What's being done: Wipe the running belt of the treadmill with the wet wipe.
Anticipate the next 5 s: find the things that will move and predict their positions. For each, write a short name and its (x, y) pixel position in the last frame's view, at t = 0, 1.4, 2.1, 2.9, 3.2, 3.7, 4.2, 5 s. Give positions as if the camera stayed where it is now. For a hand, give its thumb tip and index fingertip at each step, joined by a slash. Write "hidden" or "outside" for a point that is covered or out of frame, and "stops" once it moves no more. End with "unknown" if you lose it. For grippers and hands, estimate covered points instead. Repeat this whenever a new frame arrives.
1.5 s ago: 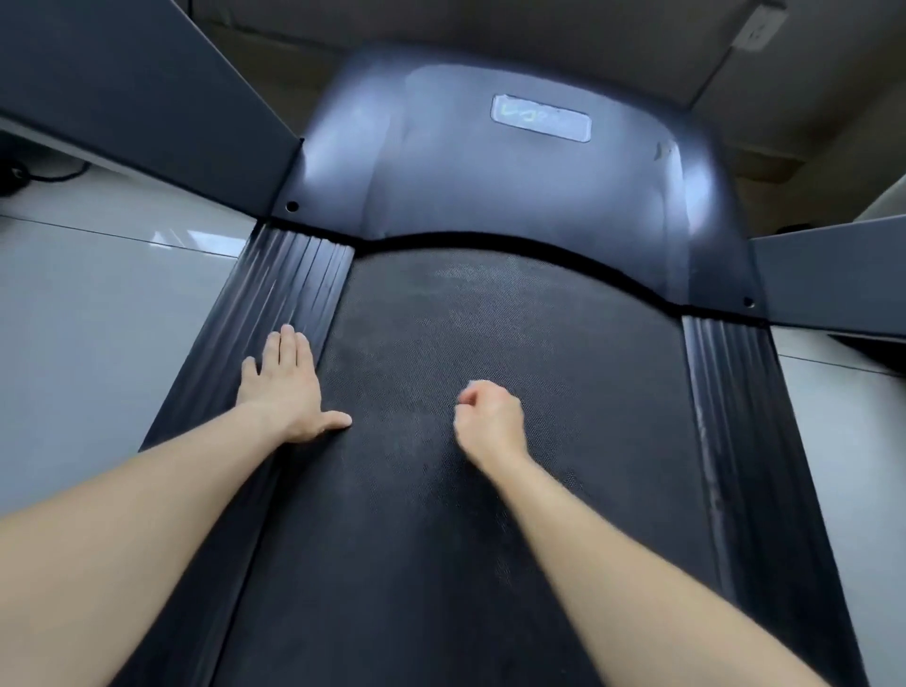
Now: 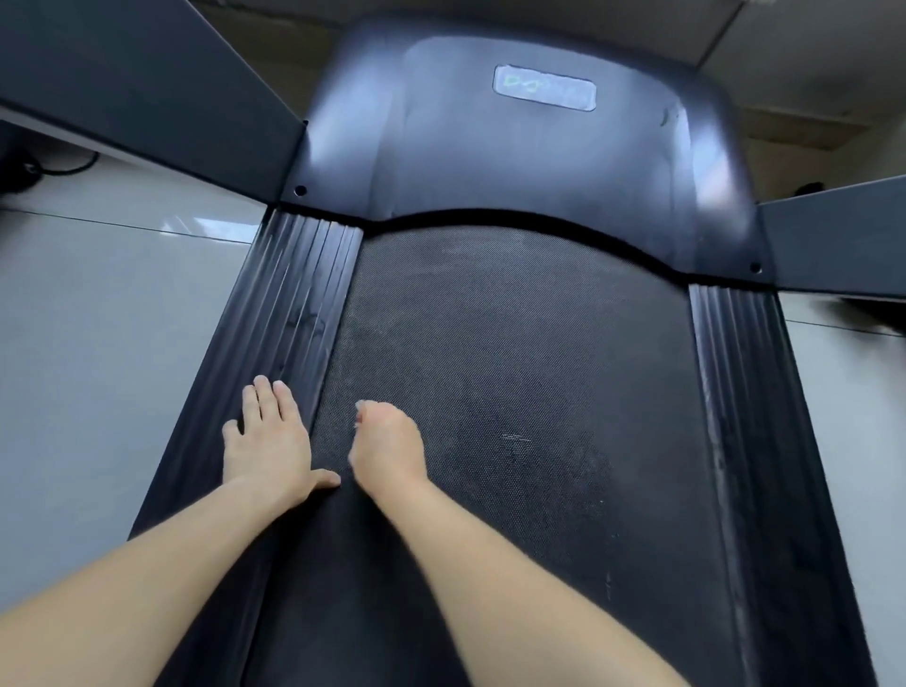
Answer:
crumpled white wet wipe: (358, 414) (525, 451) (324, 452) (460, 417) (419, 451) (392, 472) (363, 496) (495, 500)
left hand: (352, 470)/(272, 377) (350, 473)/(270, 380) (335, 483)/(274, 378) (330, 510)/(271, 379) (328, 502)/(268, 373) (331, 508)/(270, 379) (340, 619)/(225, 506) (337, 620)/(219, 512)
right hand: (372, 435)/(365, 432) (535, 464)/(525, 467) (334, 496)/(334, 470) (463, 444)/(459, 437) (436, 473)/(432, 467) (573, 491)/(567, 483) (376, 503)/(377, 502) (495, 526)/(494, 512)

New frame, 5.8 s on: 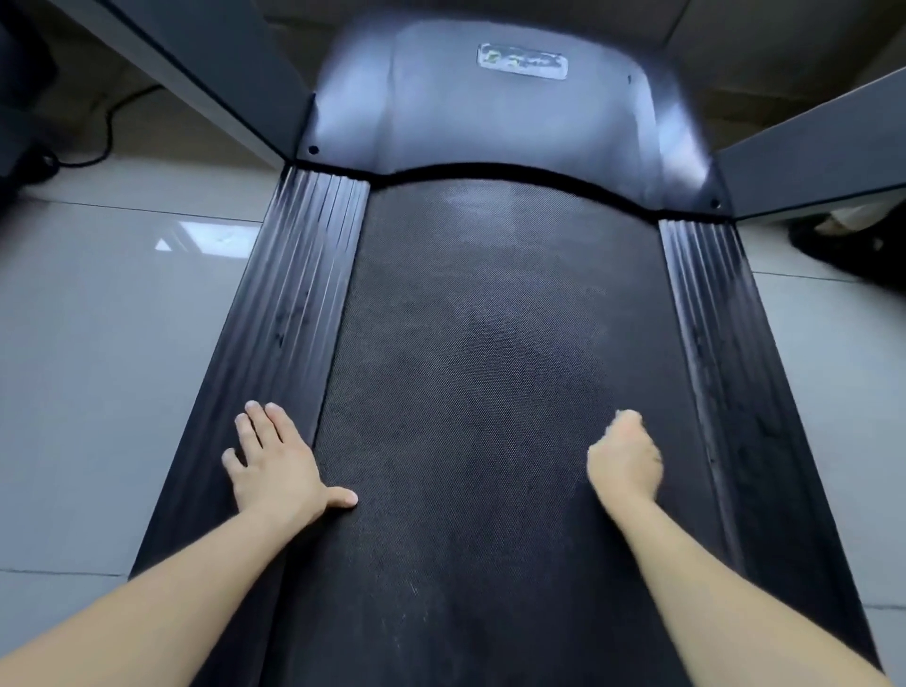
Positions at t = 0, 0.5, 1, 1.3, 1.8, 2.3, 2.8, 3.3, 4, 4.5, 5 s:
crumpled white wet wipe: (619, 416) (363, 420) (686, 487) (433, 421) (626, 485) (383, 455) (683, 511) (318, 492) (347, 502) (404, 493) (573, 476)
left hand: (372, 490)/(263, 402) (367, 488)/(265, 400) (370, 492)/(263, 402) (371, 493)/(265, 403) (370, 493)/(260, 404) (371, 496)/(266, 405) (353, 514)/(263, 407) (343, 580)/(265, 452) (334, 589)/(265, 453) (343, 593)/(228, 481) (353, 589)/(239, 476)
right hand: (613, 438)/(618, 426) (388, 448)/(377, 432) (682, 502)/(695, 499) (432, 445)/(436, 430) (632, 504)/(630, 497) (393, 476)/(393, 459) (690, 527)/(701, 515) (336, 522)/(330, 502) (350, 515)/(356, 513) (412, 494)/(415, 491) (578, 502)/(572, 488)

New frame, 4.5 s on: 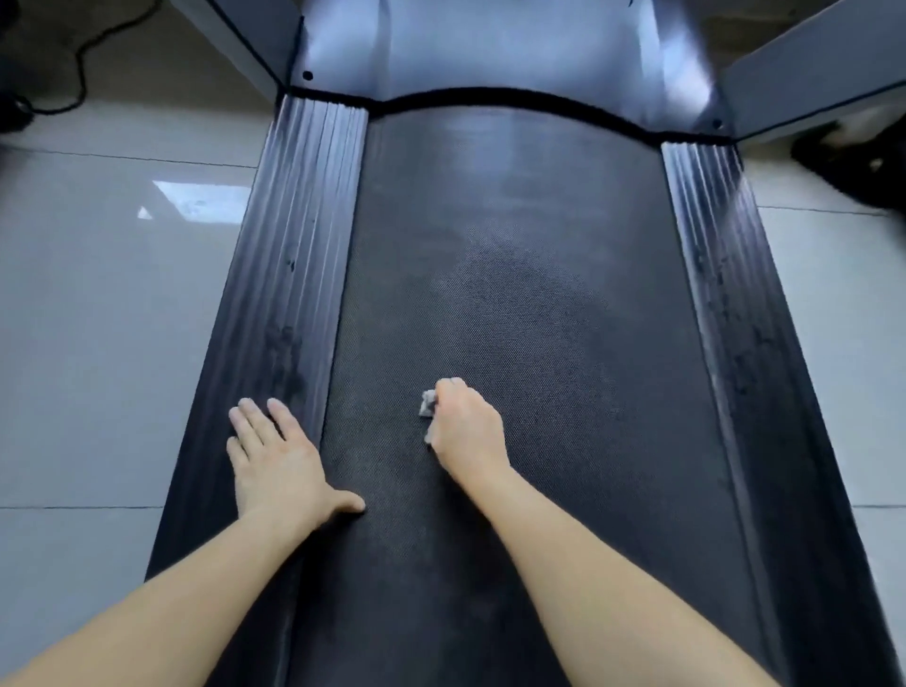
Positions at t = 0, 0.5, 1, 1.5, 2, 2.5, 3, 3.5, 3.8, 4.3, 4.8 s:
crumpled white wet wipe: (428, 405) (585, 388) (663, 440) (351, 431) (724, 484) (409, 430) (510, 445) (449, 451) (412, 455) (665, 486) (459, 479)
left hand: (377, 491)/(263, 393) (386, 488)/(272, 389) (384, 495)/(268, 395) (358, 481)/(272, 395) (383, 495)/(267, 394) (377, 553)/(242, 484) (355, 594)/(223, 512) stops
right hand: (435, 405)/(437, 404) (590, 411)/(584, 399) (661, 459)/(667, 443) (355, 467)/(356, 444) (734, 505)/(726, 499) (414, 444)/(415, 437) (535, 456)/(526, 448) (679, 502)/(678, 497) (387, 513)/(398, 474) (678, 511)/(671, 502) (460, 500)/(460, 496)

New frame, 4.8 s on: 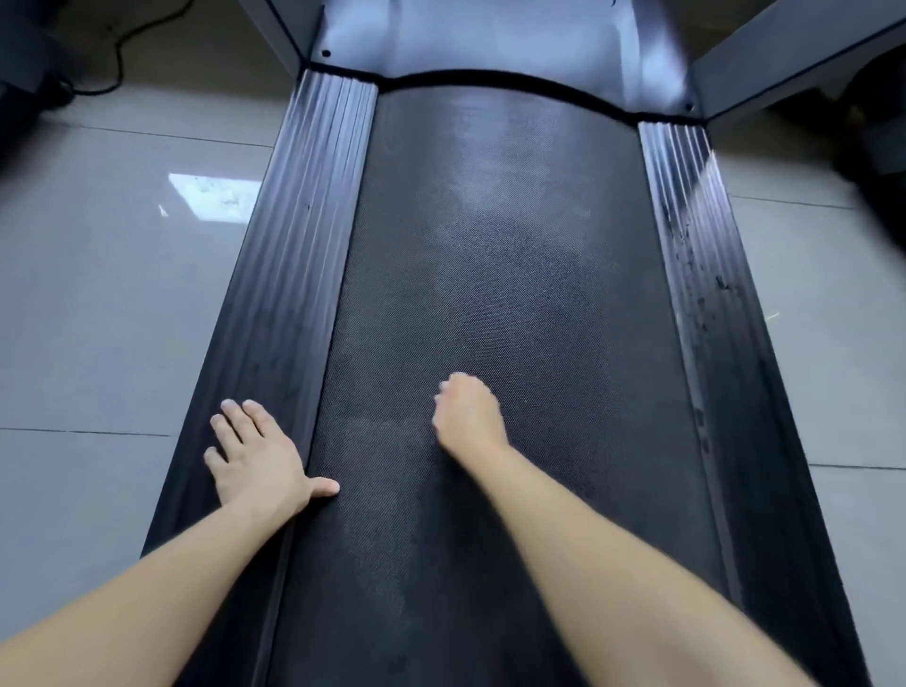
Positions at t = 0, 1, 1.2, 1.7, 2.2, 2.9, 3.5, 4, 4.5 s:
crumpled white wet wipe: (443, 387) (504, 412) (386, 400) (558, 431) (546, 441) (529, 453) (477, 454) (326, 485) (675, 541)
left hand: (349, 479)/(238, 400) (350, 480)/(238, 400) (349, 478)/(239, 400) (346, 479)/(236, 399) (347, 477)/(237, 396) (351, 482)/(240, 401) (341, 591)/(211, 518) (322, 627)/(200, 539) (323, 635)/(188, 553)
right hand: (444, 403)/(444, 402) (508, 418)/(512, 425) (355, 426)/(367, 418) (572, 454)/(561, 453) (602, 447)/(601, 435) (542, 469)/(534, 466) (482, 465)/(481, 460) (345, 486)/(345, 480) (697, 563)/(688, 560)

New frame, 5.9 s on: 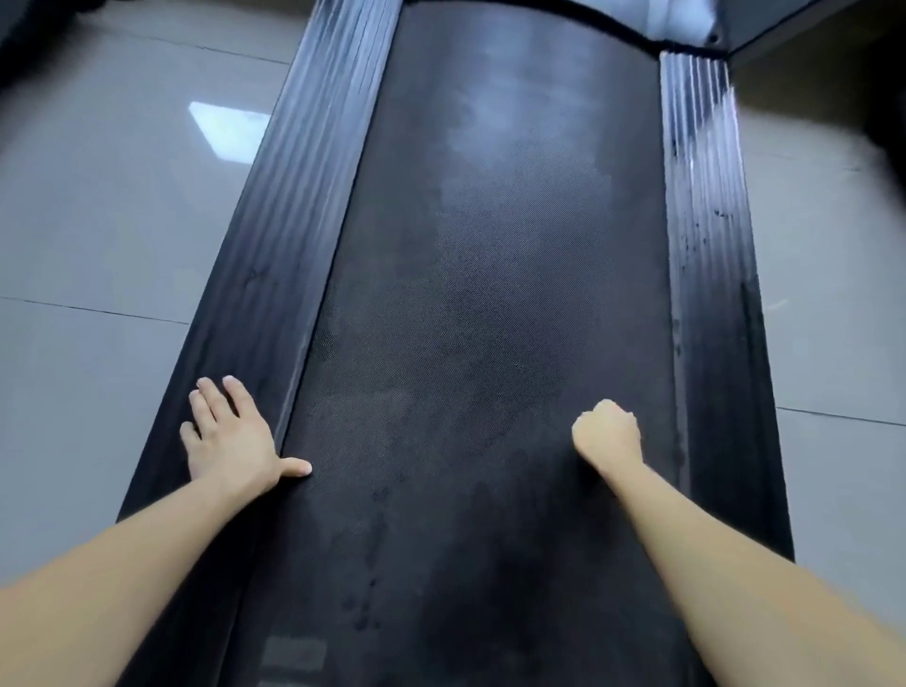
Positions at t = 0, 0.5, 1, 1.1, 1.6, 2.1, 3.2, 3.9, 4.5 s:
crumpled white wet wipe: hidden (357, 382) (664, 454) (605, 450) (296, 436) (654, 483) (648, 507) (304, 480) (658, 540)
left hand: (324, 462)/(218, 376) (319, 460)/(217, 372) (322, 462)/(218, 375) (323, 461)/(219, 375) (323, 499)/(219, 411) (342, 501)/(221, 417) (336, 520)/(217, 435) (315, 515)/(221, 437) (320, 544)/(221, 433)
right hand: (583, 459)/(584, 454) (370, 423)/(367, 395) (645, 484)/(648, 480) (611, 467)/(611, 462) (320, 447)/(314, 439) (661, 515)/(654, 509) (648, 533)/(651, 514) (319, 500)/(318, 485) (654, 566)/(664, 554)

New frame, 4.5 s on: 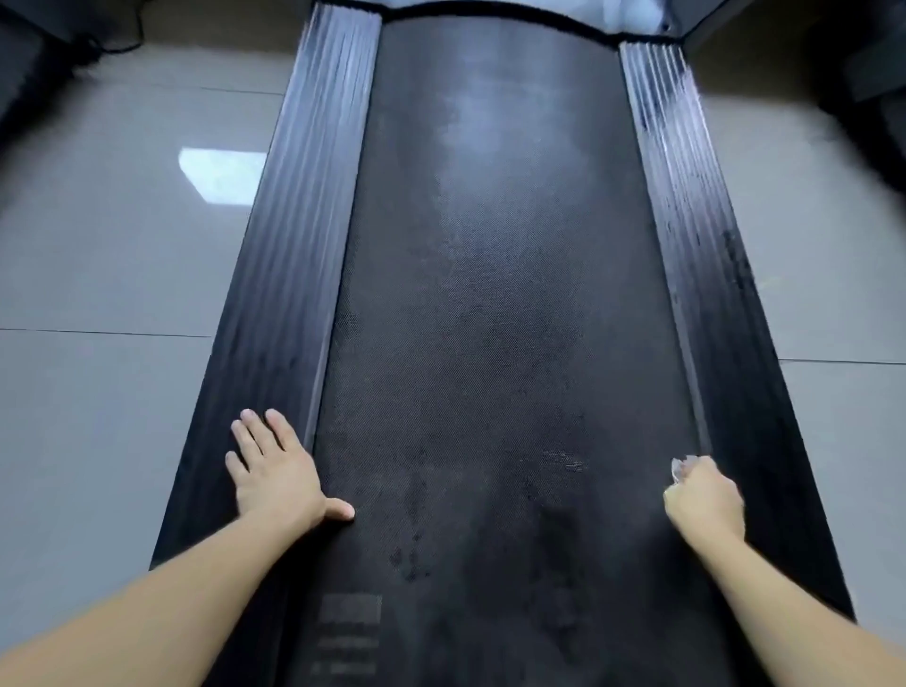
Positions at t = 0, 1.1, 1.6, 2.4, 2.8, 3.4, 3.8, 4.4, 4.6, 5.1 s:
crumpled white wet wipe: (682, 467) (501, 456) (316, 505) (332, 485) (659, 486) (669, 490) (471, 473) (391, 514) (380, 525) (504, 511)
left hand: (365, 504)/(261, 408) (368, 587)/(223, 531) (365, 591)/(223, 533) (364, 591)/(223, 538) (363, 586)/(221, 531) (364, 608)/(228, 543) (347, 679)/(229, 594) (349, 661)/(231, 589) stops
right hand: (682, 490)/(690, 480) (518, 451)/(526, 452) (347, 506)/(336, 502) (357, 494)/(352, 484) (668, 502)/(667, 486) (676, 512)/(674, 504) (467, 475)/(483, 469) (409, 512)/(412, 498) (397, 528)/(400, 510) (511, 520)/(516, 508)

